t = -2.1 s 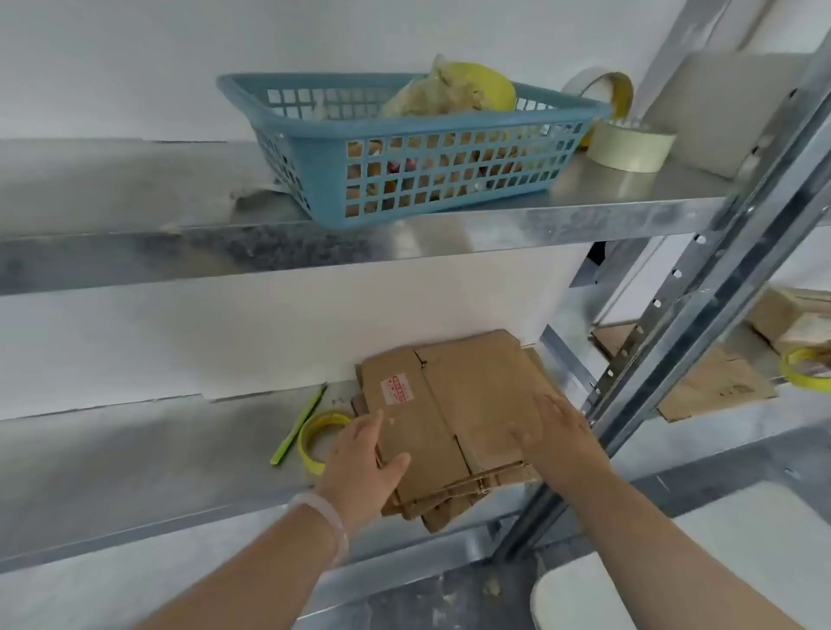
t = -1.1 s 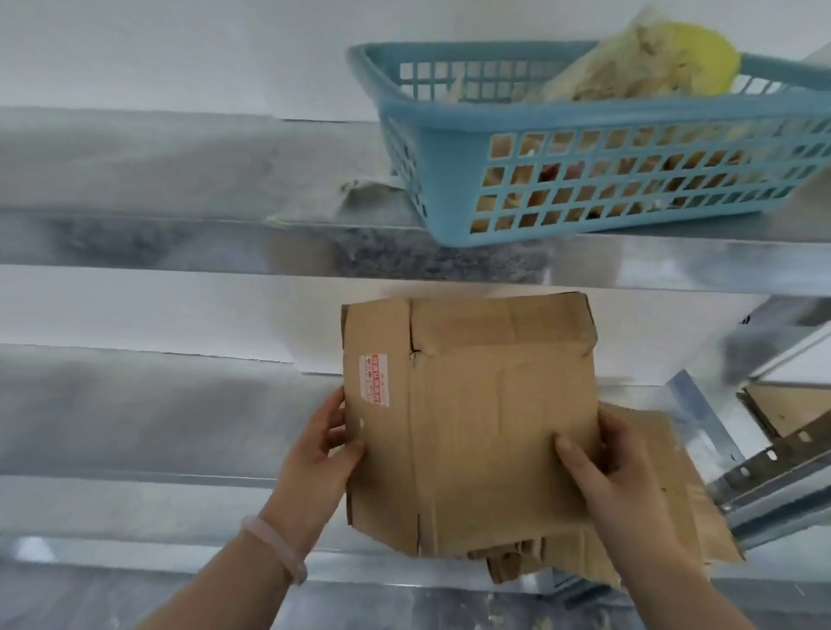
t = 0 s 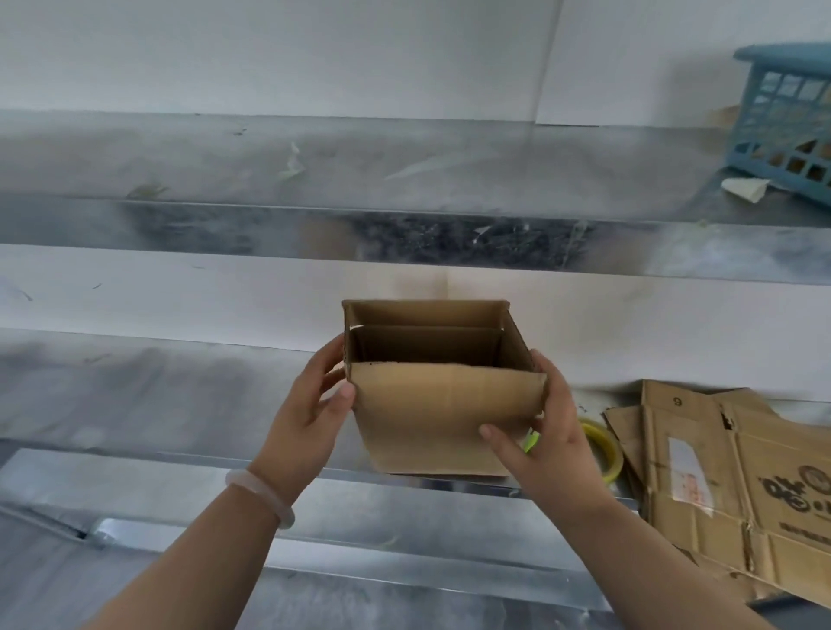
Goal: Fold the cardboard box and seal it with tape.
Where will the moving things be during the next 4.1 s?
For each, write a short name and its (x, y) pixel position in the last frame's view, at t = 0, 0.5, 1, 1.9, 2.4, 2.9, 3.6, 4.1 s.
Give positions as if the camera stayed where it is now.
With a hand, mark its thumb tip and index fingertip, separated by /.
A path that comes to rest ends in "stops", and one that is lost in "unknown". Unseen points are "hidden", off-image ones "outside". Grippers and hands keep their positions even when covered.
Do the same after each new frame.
small brown cardboard box: (439, 390) (437, 392) (432, 388) (425, 392) (421, 396) (411, 405) (413, 423) (424, 425)
left hand: (352, 379)/(353, 336) (373, 395)/(358, 334) (379, 380)/(380, 338) (363, 369)/(337, 291) (356, 377)/(365, 342) (348, 391)/(355, 359) (374, 401)/(372, 385) (405, 404)/(400, 384)
right hand: (484, 432)/(530, 352) (485, 414)/(488, 366) (488, 422)/(488, 368) (473, 391)/(512, 296) (464, 402)/(473, 362) (461, 402)/(464, 375) (462, 402)/(461, 378) (455, 409)/(464, 385)

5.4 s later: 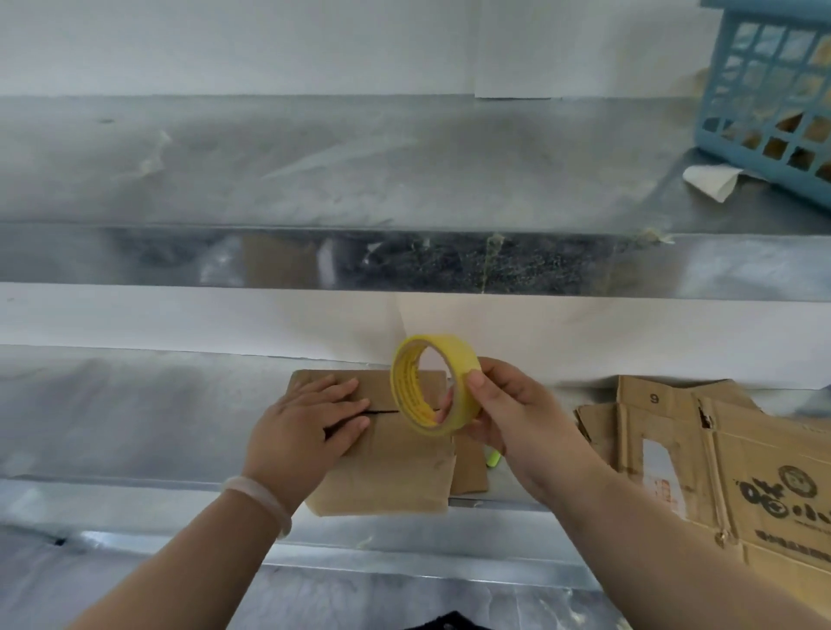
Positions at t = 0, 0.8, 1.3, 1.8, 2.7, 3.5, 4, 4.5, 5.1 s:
yellow tape roll: (435, 383) (377, 399) (384, 405) (379, 407) (377, 400) (375, 388) (365, 393) (362, 390) (361, 376)
left hand: (364, 417)/(369, 401) (370, 428)/(369, 421) (367, 434)/(368, 423) (359, 435)/(366, 421) (362, 430)/(371, 415) (358, 410)/(368, 402) (351, 404)/(360, 416) (357, 406)/(358, 410) (356, 387)/(361, 359)
right hand: (468, 375)/(444, 375) (420, 388)/(413, 366) (435, 385)/(432, 395) (434, 391)/(422, 390) (424, 389)/(415, 368) (392, 406)/(401, 352) (397, 393)/(407, 367) (413, 386)/(415, 373) (370, 397)/(405, 371)

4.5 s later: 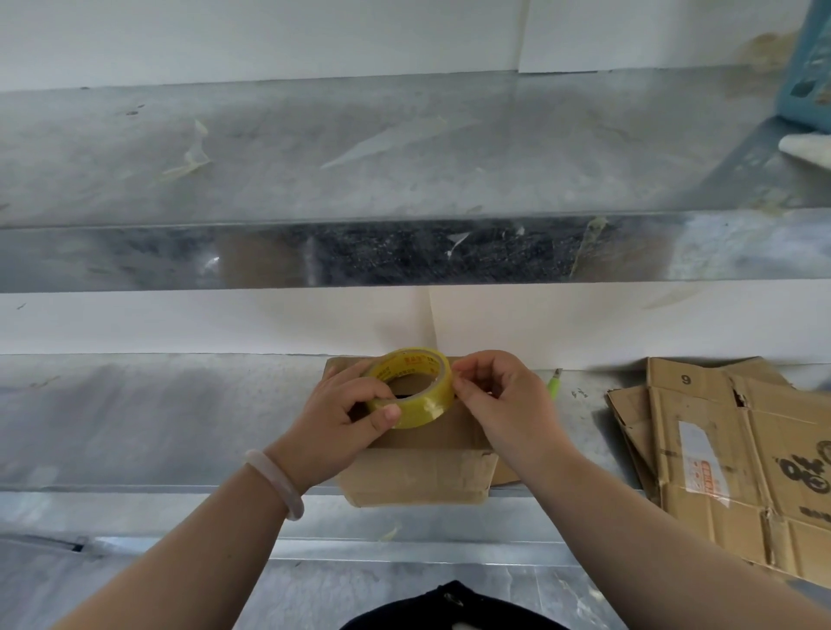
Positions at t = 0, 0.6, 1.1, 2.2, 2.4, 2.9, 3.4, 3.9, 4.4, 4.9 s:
small brown cardboard box: (418, 439) (419, 435) (419, 435) (419, 435) (419, 435) (419, 435) (428, 431) (430, 434) (431, 435) (435, 439)
yellow tape roll: (412, 387) (417, 374) (408, 372) (411, 363) (409, 366) (420, 367) (422, 360) (438, 371) (439, 373) (441, 378)
left hand: (401, 403)/(399, 406) (401, 384)/(400, 354) (385, 356)/(396, 326) (367, 344)/(386, 338) (357, 338)/(387, 349) (383, 348)/(387, 356) (418, 384)/(409, 389) (439, 409)/(421, 393) (437, 415)/(418, 393) (442, 419)/(435, 390)
right hand: (453, 379)/(456, 366) (417, 393)/(447, 365) (427, 371)/(408, 360) (432, 340)/(431, 350) (470, 305)/(459, 315) (504, 305)/(493, 312) (509, 312)/(509, 313) (471, 371)/(469, 314) (489, 376)/(492, 361) (474, 391)/(483, 387)

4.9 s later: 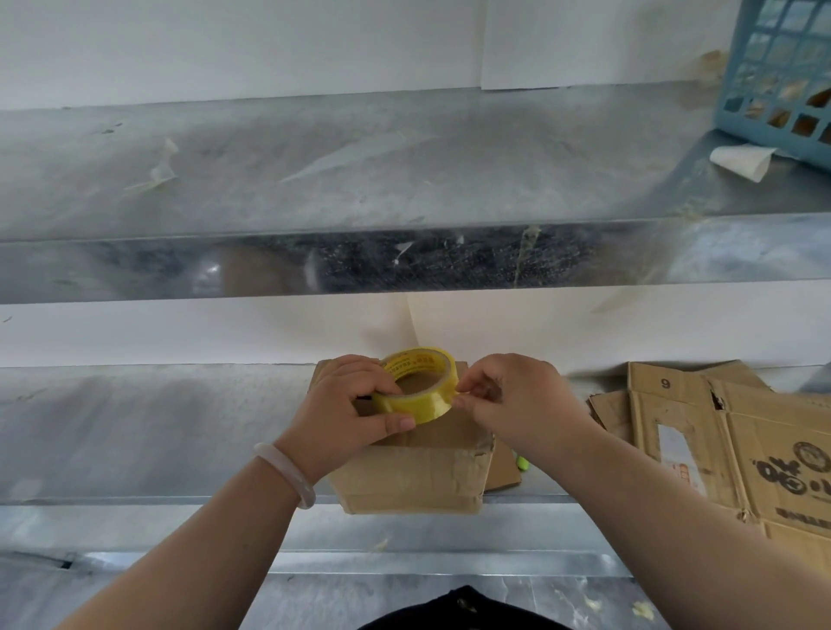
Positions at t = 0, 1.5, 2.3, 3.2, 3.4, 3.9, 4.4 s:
yellow tape roll: (415, 384) (405, 390) (420, 393) (409, 390) (410, 388) (502, 395) (469, 413)
left hand: (416, 425)/(410, 396) (421, 350)/(404, 382) (444, 368)/(420, 391) (424, 382)/(411, 368) (410, 385)/(403, 367) (427, 431)/(418, 377) (419, 427)/(415, 396)
right hand: (449, 397)/(457, 392) (464, 381)/(460, 370) (480, 362)/(474, 374) (463, 372)/(480, 394) (460, 357)/(477, 379) (528, 319)/(539, 335) (488, 322)/(495, 343)

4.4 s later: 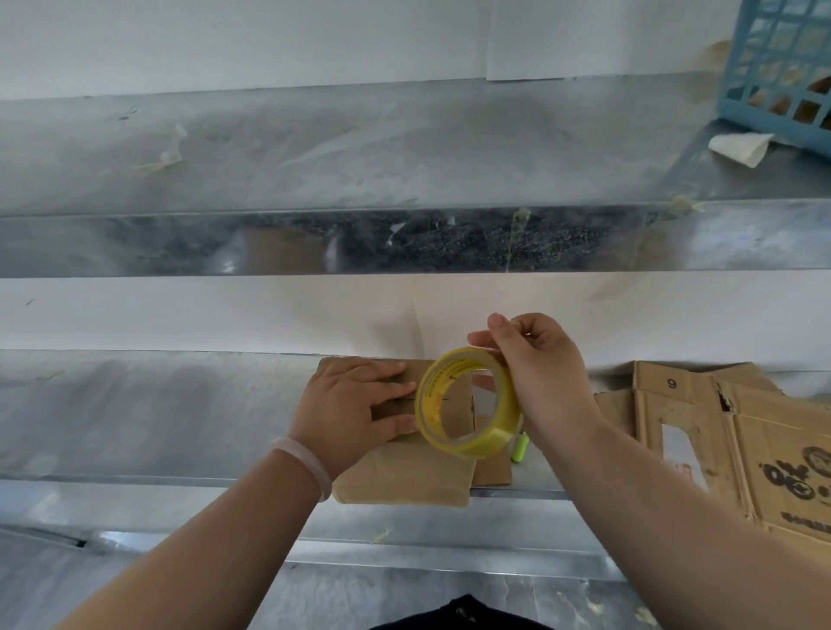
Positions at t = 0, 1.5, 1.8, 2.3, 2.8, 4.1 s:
small brown cardboard box: (403, 431) (400, 428) (402, 429) (404, 426) (410, 425) (424, 424)
yellow tape roll: (467, 403) (406, 364) (404, 365) (406, 368) (414, 373) (417, 379)
left hand: (418, 416)/(416, 386) (409, 416)/(380, 363) (409, 401)/(370, 350) (402, 376)/(372, 374) (393, 375)/(379, 363) (400, 377)/(402, 354)
right hand: (489, 314)/(495, 335) (462, 343)/(467, 358) (462, 351)/(471, 362) (468, 361)/(475, 372) (533, 366)/(531, 377) (484, 430)/(474, 434)

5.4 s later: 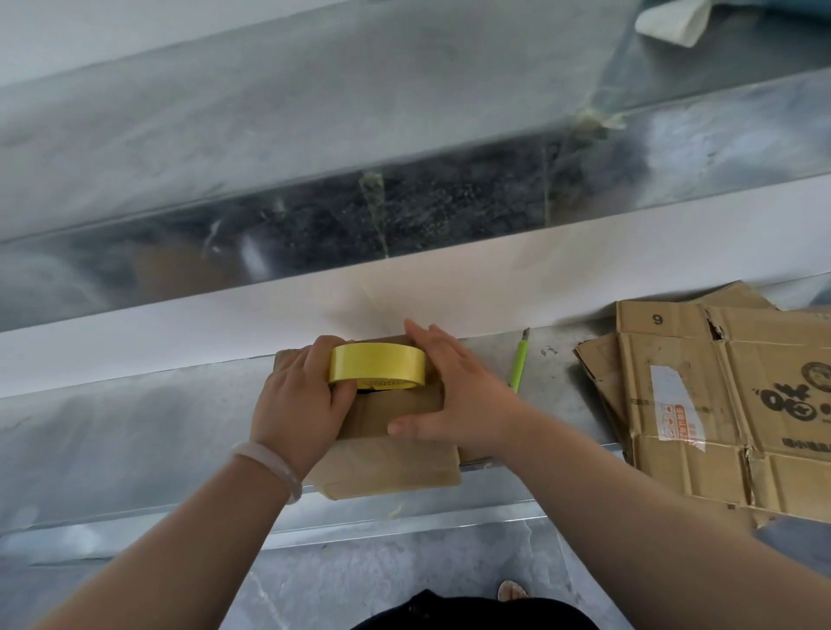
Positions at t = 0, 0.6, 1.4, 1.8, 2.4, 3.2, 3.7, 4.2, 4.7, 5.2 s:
small brown cardboard box: (379, 422) (363, 432) (365, 429) (367, 423) (365, 423) (361, 424) (356, 425) (355, 425) (353, 426) (345, 427)
yellow tape roll: (377, 365) (353, 364) (345, 362) (289, 378) (291, 390) (251, 393) (237, 392) stops
left hand: (349, 370)/(346, 348) (353, 381)/(333, 352) (360, 330)/(350, 335) (321, 359)/(315, 350) (331, 376)/(313, 363) (298, 393)/(285, 369) (255, 393)/(270, 344) (253, 392)/(272, 344) (283, 396)/(274, 370) (274, 392)/(271, 366)
right hand: (389, 428)/(406, 317) (393, 426)/(400, 350) (410, 397)/(404, 349) (417, 393)/(407, 349) (391, 421)/(389, 349) (394, 416)/(392, 351) (391, 406)/(383, 344) (392, 363)/(389, 371) (385, 379)/(383, 360) (345, 440)/(362, 333)

